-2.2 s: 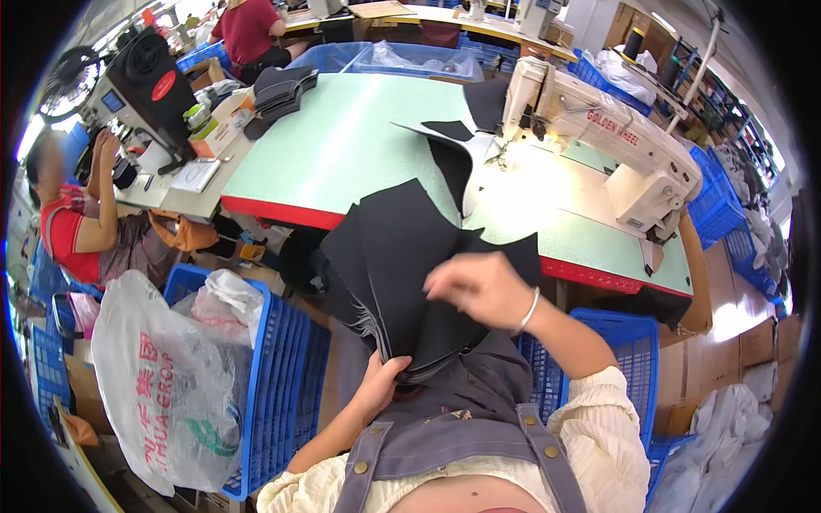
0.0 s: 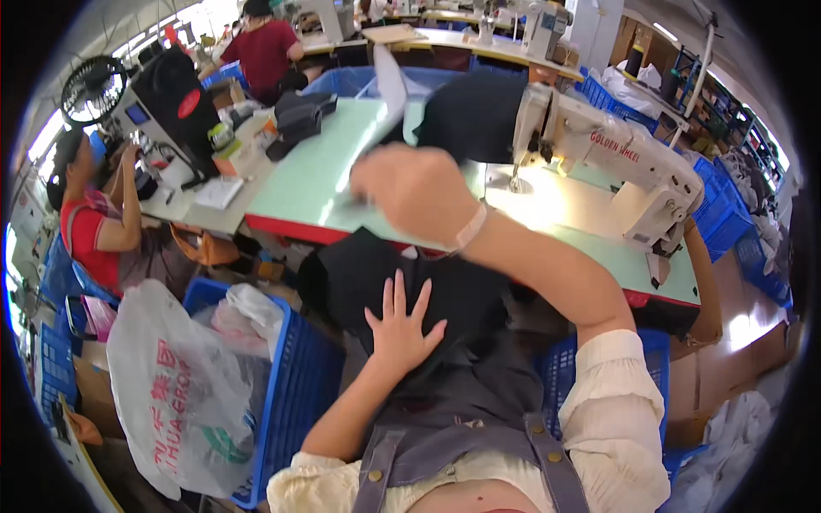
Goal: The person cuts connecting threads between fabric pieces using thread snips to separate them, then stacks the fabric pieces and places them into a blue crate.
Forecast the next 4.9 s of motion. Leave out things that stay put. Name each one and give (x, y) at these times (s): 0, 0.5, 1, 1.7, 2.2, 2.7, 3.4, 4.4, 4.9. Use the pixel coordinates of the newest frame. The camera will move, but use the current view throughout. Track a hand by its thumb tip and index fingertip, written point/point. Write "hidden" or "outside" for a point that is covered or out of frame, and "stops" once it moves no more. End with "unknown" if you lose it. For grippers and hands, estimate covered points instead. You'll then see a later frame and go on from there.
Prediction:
black thread snips: hidden hidden (471, 307) (477, 226) (464, 225) (475, 149) (415, 391) (408, 282) (476, 289)
stack of black fabric pieces: (404, 301) (415, 285) (427, 291) (436, 288) (433, 292) (426, 298) (424, 302) (422, 315) (421, 314)
black and gray sewn fabric piece: (389, 109) (442, 259) (433, 275) (441, 278) (441, 282) (429, 294) hidden hidden hidden
black and gray sewn fabric piece: (468, 118) (468, 118) (468, 118) (468, 118) (470, 168) (457, 140) (423, 277) (419, 306) (425, 300)
left hand: (445, 325)/(430, 283) (396, 331)/(410, 321) (412, 339)/(425, 327) (416, 356)/(431, 324) (415, 348)/(424, 325) (414, 363)/(418, 336) (417, 364)/(421, 347) (424, 369)/(426, 351) (409, 372)/(406, 347)
right hand: (383, 199)/(378, 184) (414, 352)/(410, 345) (454, 302)/(445, 288) (481, 231)/(483, 221) (466, 231)/(465, 221) (463, 160)/(467, 153) (437, 388)/(427, 381) (415, 287)/(404, 257) (478, 285)/(477, 269)

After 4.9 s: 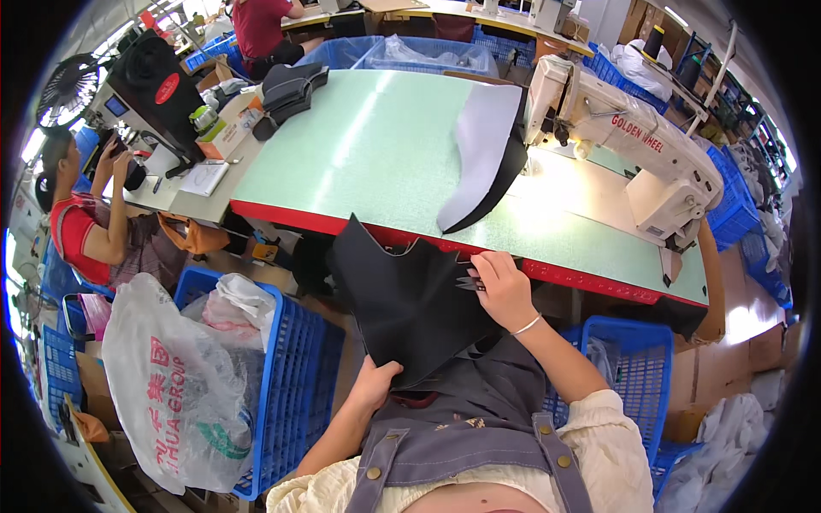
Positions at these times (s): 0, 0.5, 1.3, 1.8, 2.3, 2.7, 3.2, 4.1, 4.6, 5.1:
black thread snips: (471, 282) (489, 241) (438, 238) (437, 212) (405, 393) (488, 341) (413, 367) (443, 239) (421, 149) (427, 335)
stack of black fabric pieces: (413, 305) (416, 310) (414, 316) (413, 308) (422, 299) (411, 310) (407, 296) (413, 315) (414, 302) (392, 301)
black and gray sewn fabric piece: (488, 154) (488, 154) (488, 154) (487, 149) (438, 288) (416, 306) (409, 292) (415, 314) (417, 302) (386, 290)
black and gray sewn fabric piece: hidden hidden hidden hidden (466, 168) (466, 168) (466, 168) (466, 168) (471, 126) (473, 229)
left hand: (401, 368)/(398, 340) (404, 377)/(397, 347) (407, 384)/(401, 355) (395, 360)/(398, 341) (390, 353)/(399, 341) (391, 351)/(396, 340) (406, 380)/(405, 355) (402, 386)/(402, 353) (383, 343)/(401, 335) (382, 341)/(403, 340)
right hand: (473, 277)/(472, 261) (478, 250)/(482, 229) (453, 244)/(451, 237) (440, 214)/(438, 202) (415, 386)/(412, 383) (477, 318)/(460, 310) (415, 366)/(396, 353) (454, 246)/(451, 233) (426, 145)/(427, 143) (441, 322)/(435, 314)

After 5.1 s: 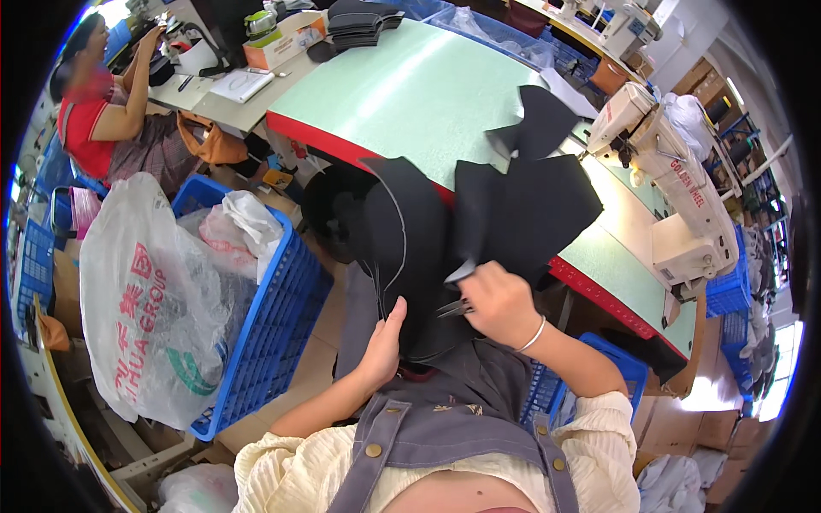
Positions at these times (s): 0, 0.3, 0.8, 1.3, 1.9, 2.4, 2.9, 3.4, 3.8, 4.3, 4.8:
black thread snips: (454, 308) (543, 253) (565, 108) (425, 357) (465, 339) (505, 213) (492, 206) (522, 59) (403, 357) (444, 345) (534, 227)
stack of black fabric pieces: (417, 263) (431, 264) (435, 256) (451, 257) (442, 259) (442, 265) (437, 263) (438, 257) (449, 247) (442, 245) (442, 272)
black and gray sewn fabric piece: (413, 250) (431, 264) (435, 256) hidden hidden hidden hidden hidden hidden hidden hidden
black and gray sewn fabric piece: (520, 215) (521, 193) (528, 138) (450, 238) (444, 261) (440, 268) (436, 268) (438, 258) hidden hidden hidden
black and gray sewn fabric piece: (536, 126) (536, 126) (536, 126) (536, 126) (536, 126) (536, 126) (536, 126) (501, 59) (468, 246) (463, 245) (447, 274)
left hand: (398, 301)/(413, 305) (431, 340)/(435, 318) (453, 321)/(450, 278) (414, 321)/(436, 302) (416, 323)/(429, 294) (406, 339)/(425, 302) (409, 333)/(423, 301) (399, 290)/(420, 286) (396, 287)/(424, 292) (417, 325)/(424, 301) (405, 339)/(422, 304)
right hand: (471, 297)/(469, 288) (531, 245)/(538, 233) (547, 110)/(557, 115) (437, 339)/(432, 306) (485, 331)/(470, 311) (520, 220)/(518, 205) (503, 221)/(500, 203) (518, 80)/(522, 74) (422, 347)/(418, 341) (459, 328)/(438, 315) (519, 237)/(525, 221)

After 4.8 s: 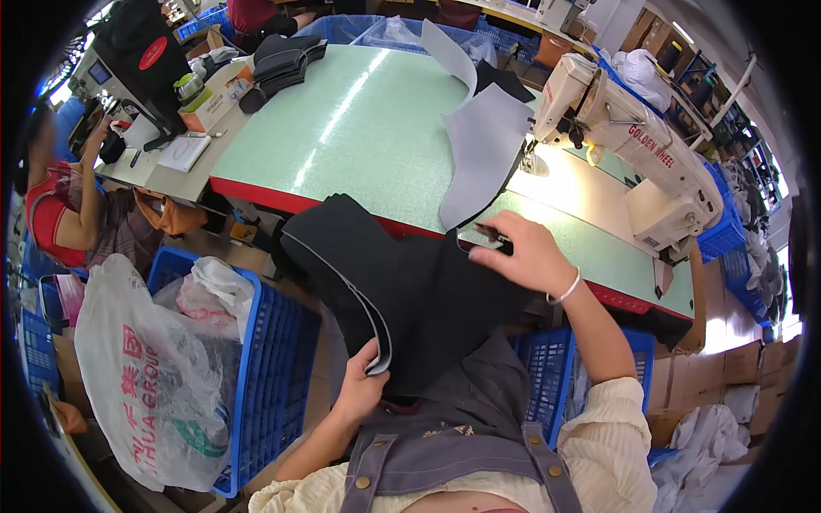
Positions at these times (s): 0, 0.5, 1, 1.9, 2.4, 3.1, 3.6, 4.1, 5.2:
black thread snips: (494, 237) (456, 226) hidden hidden (474, 327) (456, 222) (450, 214) (447, 216) (408, 404)
stack of black fabric pieces: (410, 301) (413, 299) (411, 293) (413, 275) (411, 285) (408, 293) (410, 293) (412, 297) (406, 286)
black and gray sewn fabric piece: (485, 151) (485, 151) (485, 151) (462, 264) (429, 286) (421, 292) (423, 292) (424, 296) hidden
black and gray sewn fabric piece: hidden hidden hidden (461, 134) (461, 134) (461, 134) (461, 134) (461, 134) (451, 282)
left hand: (388, 374)/(397, 337) (390, 373)/(399, 339) (398, 367)/(405, 336) (394, 352)/(408, 331) (393, 365)/(396, 327) (390, 375)/(394, 334) (391, 378)/(396, 334) (392, 382)/(397, 339) (405, 371)/(403, 329)
right hand: (479, 252)/(484, 232) (458, 240)/(458, 222) (463, 238)/(456, 224) (421, 383)/(418, 376) (468, 326)/(462, 300) (464, 232)/(463, 213) (459, 222)/(461, 208) (454, 229)/(453, 213) (421, 389)/(418, 383)

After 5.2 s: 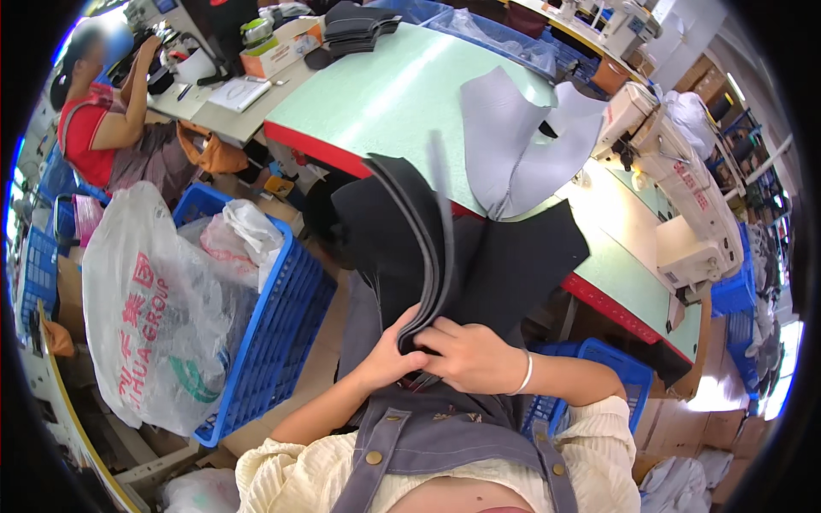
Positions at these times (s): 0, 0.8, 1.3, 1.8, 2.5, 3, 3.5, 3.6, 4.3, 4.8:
black thread snips: (422, 380) (515, 274) (581, 253) (541, 272) hidden hidden hidden hidden hidden hidden
stack of black fabric pieces: (443, 263) (432, 268) (437, 289) (436, 291) (433, 272) (444, 269) (423, 289) (424, 294) (438, 267) (437, 242)
black and gray sewn fabric piece: (494, 263) (445, 266) (450, 278) (448, 278) (471, 287) (628, 191) (615, 187) (609, 194) (452, 118) (292, 184)
left hand: (427, 346)/(429, 305) (419, 342)/(420, 315) (413, 362)/(420, 332) (412, 365)/(420, 336) (388, 320)/(420, 309) (408, 335)/(434, 314) (417, 362)/(433, 338) (417, 365)/(434, 342) (436, 318)/(442, 279) (436, 335)/(445, 315)
right hand: (438, 367)/(436, 360) (515, 280)/(523, 247) (548, 269)/(550, 236) (528, 273)/(528, 244) (475, 344)/(467, 326) (700, 238)/(689, 210) (669, 230)/(700, 208) (657, 231)/(692, 207) (336, 79)/(336, 77) (283, 274)/(282, 253)

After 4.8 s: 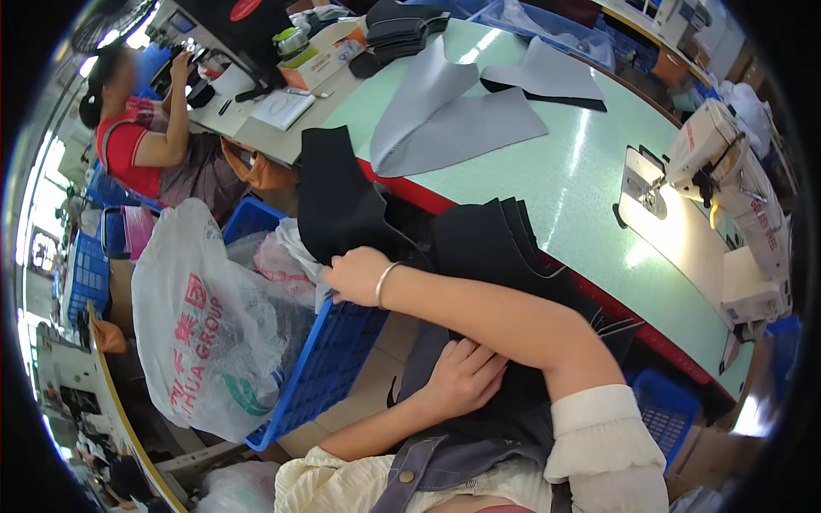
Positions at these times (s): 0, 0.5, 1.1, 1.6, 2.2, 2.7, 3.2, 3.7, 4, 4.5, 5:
black thread snips: hidden (613, 191) (622, 207) stops
stack of black fabric pieces: (500, 276) (509, 310) (517, 299) (519, 298) (528, 294) (518, 302) (586, 356) hidden (710, 493) outside (575, 493)
black and gray sewn fabric piece: (344, 205) (360, 211) stops
left hand: (492, 374)/(503, 356) (435, 329)/(452, 319) (454, 323)/(475, 318) (441, 327)/(475, 323) (483, 340)/(504, 338) (488, 327)/(517, 337) (530, 374)/(551, 380) (730, 415)/(727, 433) (715, 448)/(705, 463) (629, 503)/outside (606, 456)/(609, 453)
right hand: (337, 302)/(336, 280) (606, 197)/(614, 191) (493, 377)/(491, 336) (512, 375)/(523, 302) (537, 368)/(529, 302) (543, 360)/(525, 305) (597, 443)/(625, 387) unknown

